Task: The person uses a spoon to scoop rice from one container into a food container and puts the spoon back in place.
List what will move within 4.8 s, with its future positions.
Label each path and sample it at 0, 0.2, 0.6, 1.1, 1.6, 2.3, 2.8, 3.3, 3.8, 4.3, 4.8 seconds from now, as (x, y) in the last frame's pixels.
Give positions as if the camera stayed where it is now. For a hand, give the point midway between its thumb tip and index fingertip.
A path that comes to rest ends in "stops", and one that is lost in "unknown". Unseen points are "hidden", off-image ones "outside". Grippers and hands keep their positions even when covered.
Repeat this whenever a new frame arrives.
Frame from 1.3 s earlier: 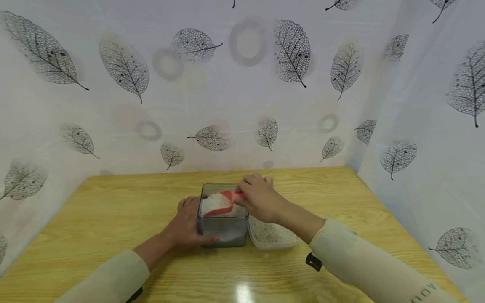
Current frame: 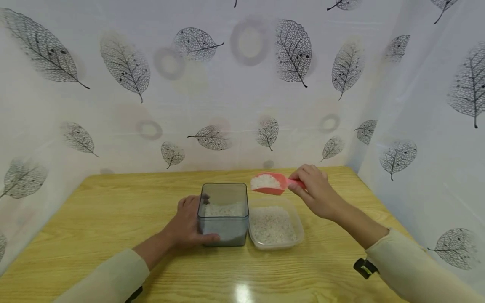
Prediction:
red plastic scoop: (276, 183) (292, 189) (308, 199) (313, 201) (314, 211) (305, 214) (270, 185) (238, 199) (240, 223) (239, 224) (228, 215)
right hand: (288, 186) (303, 192) (318, 200) (324, 201) (324, 210) (315, 212) (281, 185) (238, 189) (234, 208) (236, 211) (231, 212)

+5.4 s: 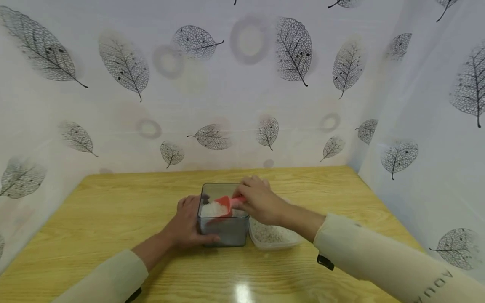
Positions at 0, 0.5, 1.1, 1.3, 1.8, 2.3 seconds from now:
red plastic scoop: (222, 206) (231, 199) (257, 186) (271, 193) (286, 218) hidden
right hand: (231, 205) (243, 197) (272, 187) (285, 195) (298, 218) unknown

